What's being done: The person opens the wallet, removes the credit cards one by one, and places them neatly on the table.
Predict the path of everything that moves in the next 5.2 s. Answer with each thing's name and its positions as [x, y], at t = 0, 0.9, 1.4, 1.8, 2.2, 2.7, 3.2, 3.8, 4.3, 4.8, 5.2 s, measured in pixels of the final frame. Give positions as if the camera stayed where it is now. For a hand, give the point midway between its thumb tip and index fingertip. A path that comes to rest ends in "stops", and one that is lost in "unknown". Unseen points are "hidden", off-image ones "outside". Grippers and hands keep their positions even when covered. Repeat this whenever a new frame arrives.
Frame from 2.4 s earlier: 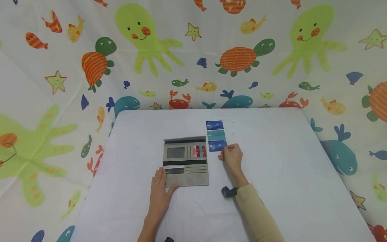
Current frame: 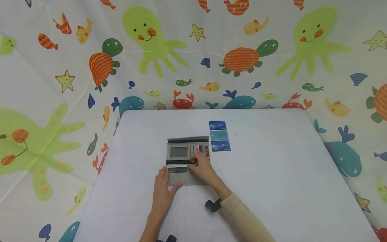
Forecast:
right hand: [185, 164] [181, 170] stops

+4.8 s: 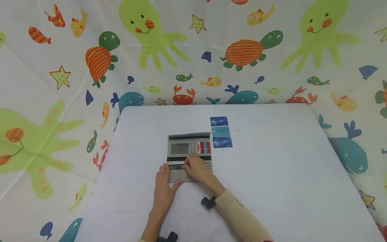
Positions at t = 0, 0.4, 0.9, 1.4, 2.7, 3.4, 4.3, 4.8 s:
black VIP card: [178, 167] [177, 167] [177, 167] [177, 167] [177, 165] [179, 162] [181, 158] [182, 156]
right hand: [180, 168] [180, 168] [181, 166] [181, 165] [182, 164] [183, 160] [185, 155] [185, 157]

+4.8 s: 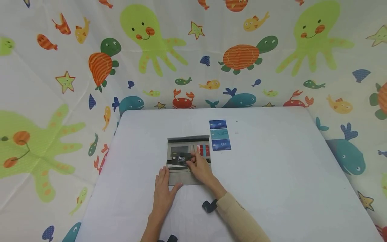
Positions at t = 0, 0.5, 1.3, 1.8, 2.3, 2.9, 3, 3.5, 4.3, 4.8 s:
black VIP card: [181, 159] [184, 157] [204, 152] [217, 153] [222, 157] stops
right hand: [185, 159] [187, 158] [209, 155] [222, 157] [228, 159] [229, 160] [229, 159] [229, 159] [230, 158] [230, 155]

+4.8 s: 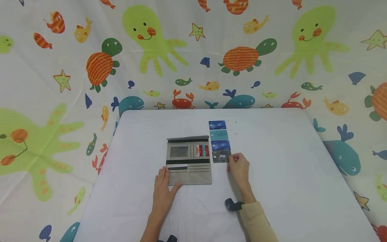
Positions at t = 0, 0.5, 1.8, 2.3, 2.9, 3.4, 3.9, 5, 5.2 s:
right hand: [228, 157] [218, 153] [189, 164] [184, 169] [183, 169] [182, 169] [181, 169] stops

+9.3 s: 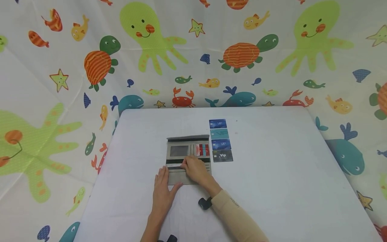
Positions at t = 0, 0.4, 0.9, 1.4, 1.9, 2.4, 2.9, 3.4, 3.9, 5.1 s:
plain black chip card: [177, 168] [177, 168] [176, 168] [176, 168] [176, 167] [176, 167] [176, 166] [176, 165] [178, 163] [181, 158]
right hand: [179, 168] [179, 166] [179, 167] [178, 168] [179, 166] [179, 165] [179, 164] [178, 164] [180, 160] [182, 158]

